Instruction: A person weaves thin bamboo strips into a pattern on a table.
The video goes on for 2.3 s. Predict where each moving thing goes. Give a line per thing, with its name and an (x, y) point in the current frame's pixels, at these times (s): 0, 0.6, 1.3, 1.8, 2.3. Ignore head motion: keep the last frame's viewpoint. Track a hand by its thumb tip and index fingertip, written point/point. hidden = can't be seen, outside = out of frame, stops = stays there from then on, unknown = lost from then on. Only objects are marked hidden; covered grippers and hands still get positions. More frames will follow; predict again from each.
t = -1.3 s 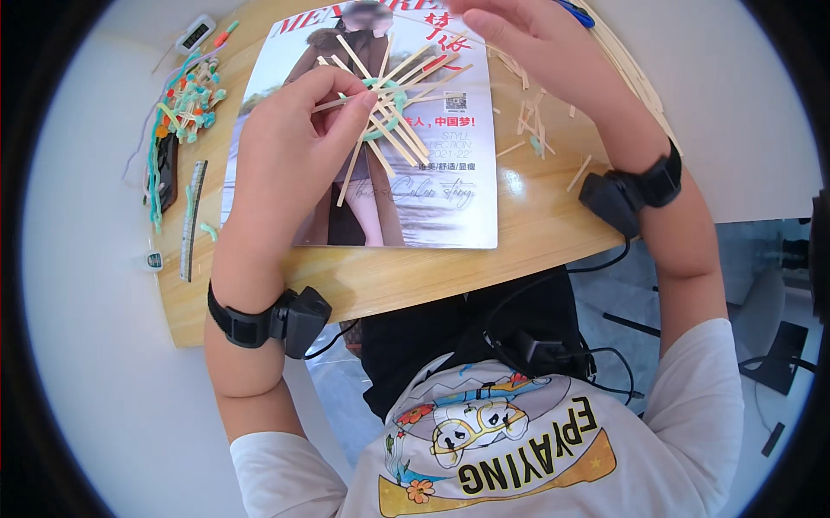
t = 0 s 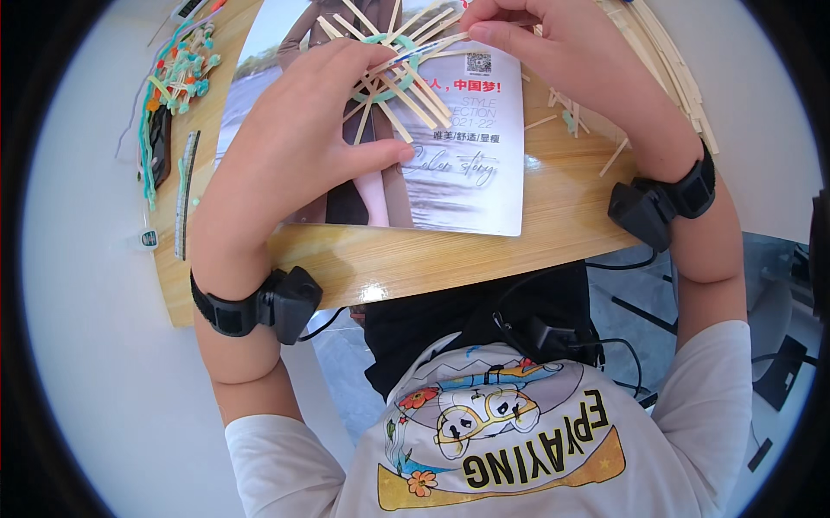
metal tweezers: (438, 45) (475, 35) (478, 69) (483, 76) (477, 80)
left hand: (386, 148)/(381, 60) (368, 82)/(360, 84) (391, 109)/(383, 94) (387, 120)/(394, 94) (395, 135)/(399, 93)
right hand: (473, 34)/(473, 33) (482, 35)/(487, 36) (448, 83)/(451, 73) (447, 88)/(455, 78) (443, 92)/(446, 83)

